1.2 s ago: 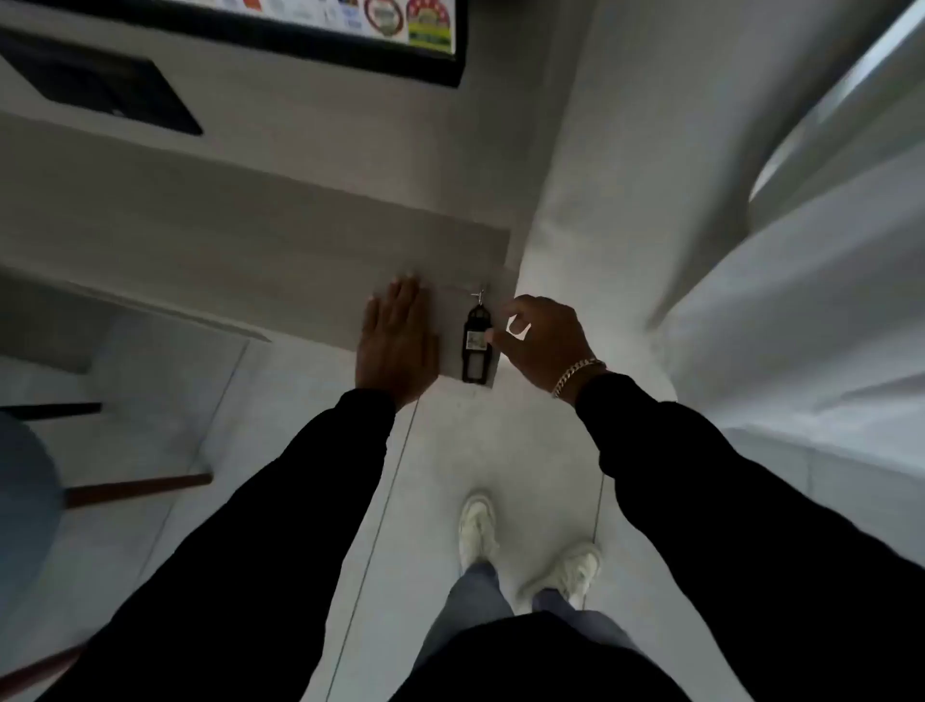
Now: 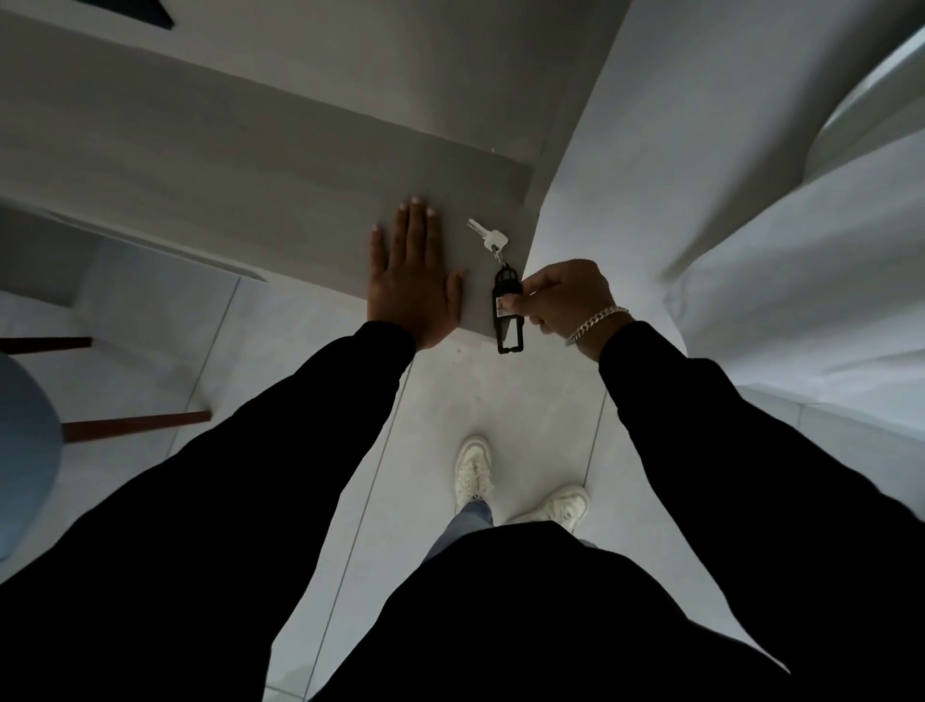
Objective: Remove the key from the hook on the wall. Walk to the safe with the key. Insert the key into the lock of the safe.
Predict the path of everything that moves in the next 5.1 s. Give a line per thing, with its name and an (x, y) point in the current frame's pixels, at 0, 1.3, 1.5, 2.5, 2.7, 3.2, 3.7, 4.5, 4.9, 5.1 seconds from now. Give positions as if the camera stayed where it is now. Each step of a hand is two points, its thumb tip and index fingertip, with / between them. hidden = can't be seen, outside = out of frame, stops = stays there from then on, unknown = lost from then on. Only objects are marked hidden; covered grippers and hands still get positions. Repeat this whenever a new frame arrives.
key with black tag labeled 402: (506, 300) outside outside outside outside hidden hidden hidden hidden hidden
left hand: (458, 270)/(422, 216) outside outside outside outside unknown
right hand: (501, 303)/(520, 302) outside outside outside outside unknown

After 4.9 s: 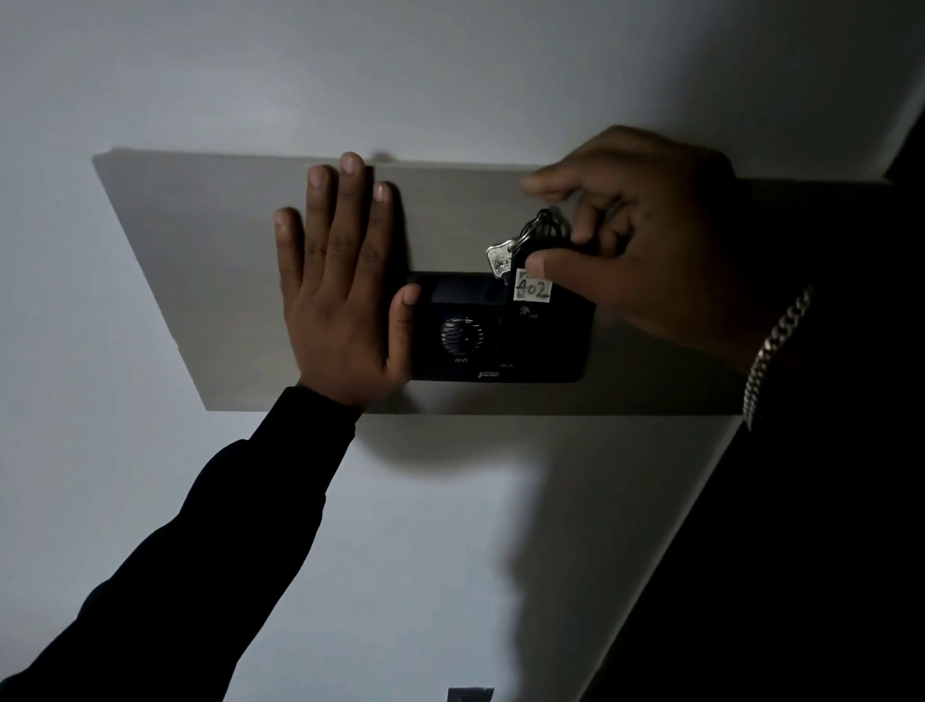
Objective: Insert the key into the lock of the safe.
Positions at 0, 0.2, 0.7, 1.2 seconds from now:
key with black tag labeled 402: (530, 272) (524, 273) (525, 278) (523, 291)
right hand: (534, 251)/(534, 187) (504, 224)/(511, 219) (529, 227)/(528, 201) (544, 239)/(533, 221)

